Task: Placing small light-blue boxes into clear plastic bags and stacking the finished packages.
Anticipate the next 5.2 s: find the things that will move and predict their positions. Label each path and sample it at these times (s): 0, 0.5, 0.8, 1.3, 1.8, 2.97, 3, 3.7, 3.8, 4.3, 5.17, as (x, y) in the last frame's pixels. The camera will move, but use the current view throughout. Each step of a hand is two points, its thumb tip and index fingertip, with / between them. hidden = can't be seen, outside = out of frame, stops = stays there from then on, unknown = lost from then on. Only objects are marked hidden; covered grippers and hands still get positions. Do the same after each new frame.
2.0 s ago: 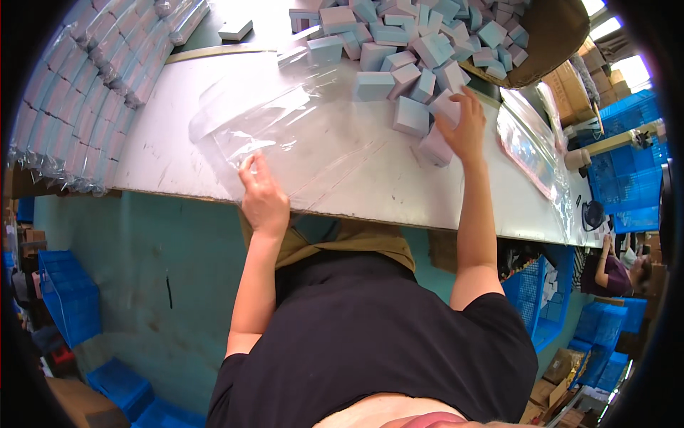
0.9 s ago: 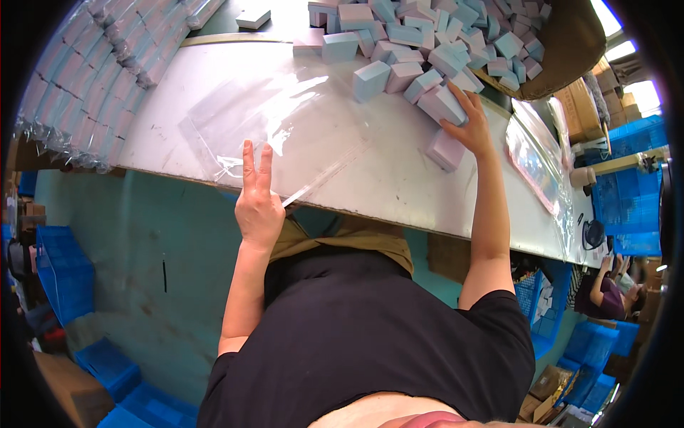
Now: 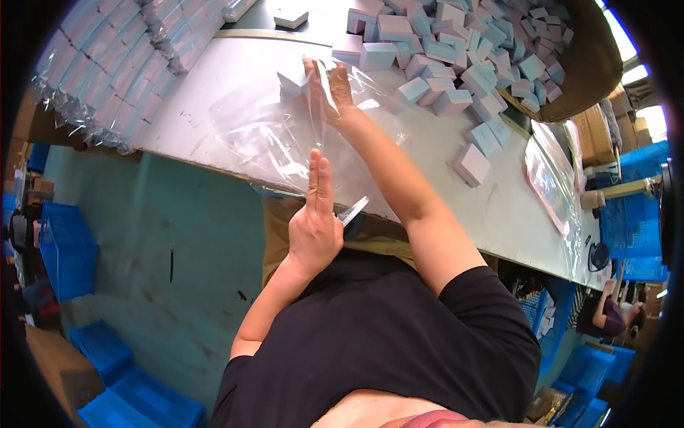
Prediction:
clear plastic bag: (305, 134) (315, 127) (313, 131) (312, 131) (303, 130) (321, 127) (319, 129) (321, 126) (325, 127) (324, 127) (314, 123)
pair of light-blue and pink boxes: (301, 86) (295, 60) stops
pair of light-blue and pink boxes: hidden (420, 94) (442, 113) (404, 102) (281, 109) (309, 66) stops
pair of light-blue and pink boxes: hidden hidden hidden hidden hidden (406, 172) (380, 165) (271, 84) stops
pair of light-blue and pink boxes: hidden hidden hidden hidden hidden hidden hidden hidden (482, 80) (485, 98) (319, 80)
left hand: (329, 217)/(322, 158) (311, 203)/(303, 145) (302, 208)/(295, 152) (297, 206)/(292, 149) (336, 214)/(331, 154) (314, 204)/(310, 149) (318, 205)/(312, 147) (293, 201)/(323, 165) (294, 203)/(326, 164) (294, 200)/(307, 147) (301, 200)/(299, 144)
right hand: (303, 93)/(309, 60) (441, 103)/(432, 76) (435, 146)/(444, 121) (406, 129)/(406, 88) (295, 133)/(280, 94) (403, 199)/(391, 149) (375, 197)/(358, 147) (415, 138)/(407, 129) (467, 80)/(482, 60) (485, 118)/(496, 86) (456, 76)/(484, 67)

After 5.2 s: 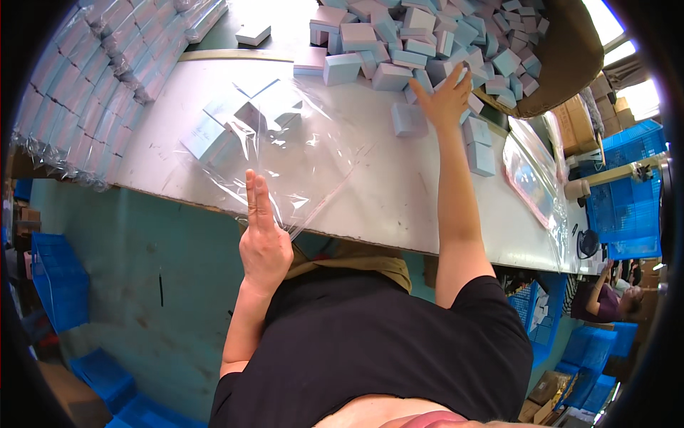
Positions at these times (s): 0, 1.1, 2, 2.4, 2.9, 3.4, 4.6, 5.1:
clear plastic bag: (273, 152) (275, 160) (269, 150) (267, 153) (269, 158) (266, 159) (257, 158) (257, 160)
pair of light-blue and pink boxes: hidden (454, 136) (237, 126) stops
pair of light-blue and pink boxes: hidden hidden hidden hidden hidden (423, 112) (216, 173) (201, 164)
left hand: (269, 230)/(257, 177) (271, 232)/(262, 181) (264, 232)/(249, 178) (264, 235)/(247, 185) (256, 235)/(238, 187) (257, 235)/(238, 188) (274, 235)/(252, 187) (262, 234)/(251, 186)
right hand: (420, 80)/(449, 68) (444, 153)/(460, 116) (364, 62)/(376, 22) (386, 109)/(388, 67) (393, 142)/(397, 119) (419, 128)/(433, 108) (234, 186)/(229, 143) (353, 111)/(357, 78)

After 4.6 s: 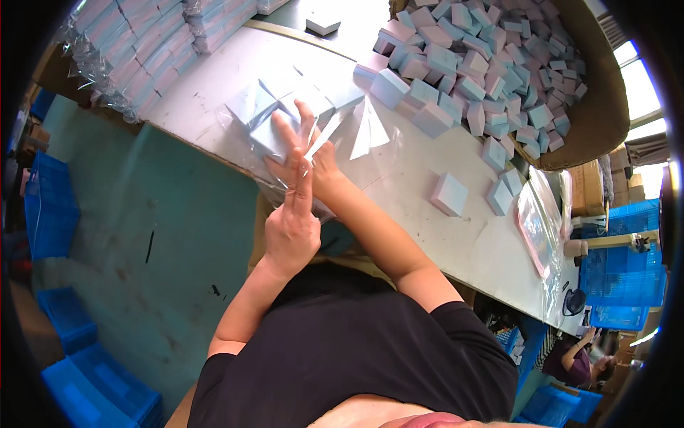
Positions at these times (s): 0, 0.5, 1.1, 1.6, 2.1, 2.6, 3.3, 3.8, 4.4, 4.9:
pair of light-blue and pink boxes: (274, 134) (259, 117) stops
pair of light-blue and pink boxes: hidden hidden hidden hidden (424, 95) (397, 98) (341, 123) (341, 123) (317, 127) (312, 123)
pair of light-blue and pink boxes: hidden hidden hidden (380, 95) (383, 105) (383, 105) (383, 105) (387, 105) (355, 115) (347, 106)
left hand: (303, 213)/(304, 158) (289, 211)/(301, 158) (281, 213)/(299, 171) (279, 213)/(294, 171) (283, 215)/(295, 171) (284, 215)/(294, 163) (279, 211)/(296, 157) (285, 215)/(282, 160) (297, 211)/(296, 155) (286, 215)/(291, 161)
right hand: (272, 157)/(282, 114) (405, 120)/(417, 92) (385, 82)/(398, 63) (388, 107)/(401, 85) (422, 107)/(433, 85) (400, 122)/(412, 81) (438, 181)/(444, 152) (391, 124)/(396, 89) (314, 153)/(332, 114) (438, 116)/(459, 115)

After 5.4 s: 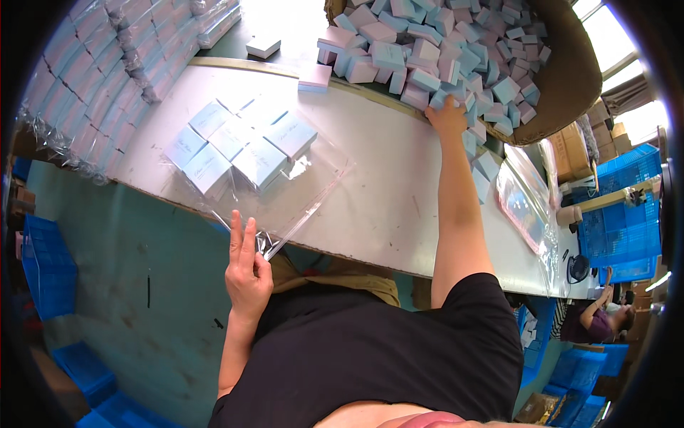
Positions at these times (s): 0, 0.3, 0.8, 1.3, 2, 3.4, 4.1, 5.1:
clear plastic bag: (256, 169) (252, 166) (251, 166) (250, 161) (248, 157) (247, 154) (248, 153) hidden
pair of light-blue and pink boxes: (291, 135) (291, 135) (291, 135) (291, 135) (291, 135) (293, 153) (293, 152) hidden
pair of light-blue and pink boxes: (442, 101) (404, 135) (232, 187) (227, 175) (230, 174) (216, 191) (217, 182) hidden
left hand: (255, 257)/(255, 219) (255, 257)/(244, 212) (270, 251)/(262, 206) (244, 226)/(229, 236) (229, 226)/(237, 242) (194, 214)/(194, 197) (197, 196)/(202, 197) unknown
right hand: (430, 109)/(454, 97) (407, 155)/(422, 125) (253, 200)/(239, 165) (274, 204)/(258, 192) (241, 249)/(241, 239) (323, 148)/(312, 134) (315, 143)/(320, 160) (326, 149)/(319, 145)

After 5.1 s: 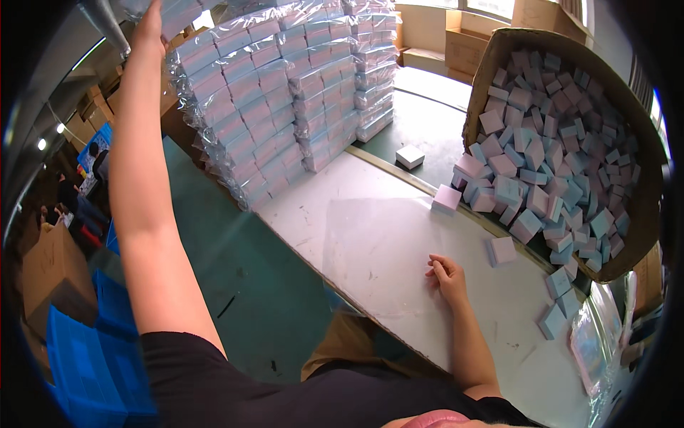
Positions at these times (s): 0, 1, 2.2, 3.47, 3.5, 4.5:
clear plastic bag: (379, 255) (361, 244) (369, 246) (357, 229) (358, 230) (358, 241)
left hand: outside/(159, 13) (391, 263)/(387, 241) (357, 261)/(345, 240) (338, 260)/(346, 243) (338, 261)/(347, 245) (337, 282)/(347, 259)
right hand: (437, 263)/(432, 258) (399, 288)/(400, 270) (439, 190)/(445, 177) (521, 266)/(541, 239) (532, 258)/(555, 236) (495, 242)/(517, 218)

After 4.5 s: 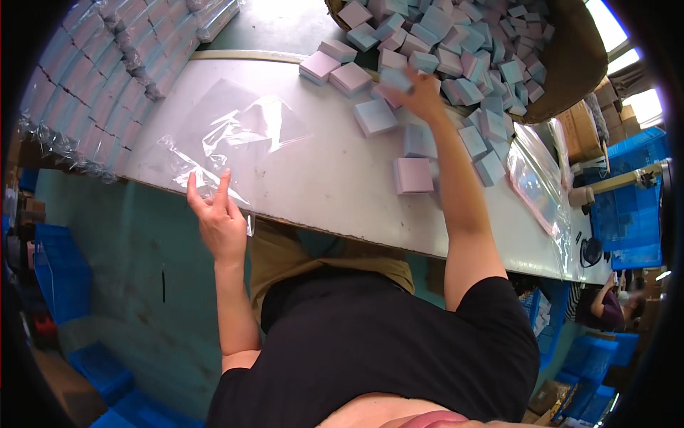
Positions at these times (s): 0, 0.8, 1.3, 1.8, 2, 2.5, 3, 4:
clear plastic bag: (230, 144) (251, 167) (241, 176) (267, 155) (267, 154) (258, 155) (280, 161) (265, 168)
pair of light-blue and pink boxes: (395, 82) (315, 142) (238, 114) (254, 106) stops
pair of light-blue and pink boxes: (375, 117) (375, 117) (375, 117) (368, 117) (371, 98) (348, 182) (239, 117) (241, 115)
pair of light-blue and pink boxes: hidden (417, 142) (417, 142) (417, 142) (417, 142) (417, 142) (417, 142) (406, 178)
left hand: (227, 200)/(223, 169) (272, 223)/(265, 168) (267, 245)/(253, 193) (259, 223)/(265, 196) (250, 222)/(245, 195) (256, 231)/(242, 175) (278, 234)/(268, 180) (254, 230)/(247, 184)
right hand: (391, 93)/(410, 65) (317, 164)/(322, 123) (245, 132)/(237, 97) (359, 143)/(366, 124) (369, 113)/(385, 95) (358, 174)/(322, 135) (258, 154)/(253, 110) (412, 203)/(407, 155)

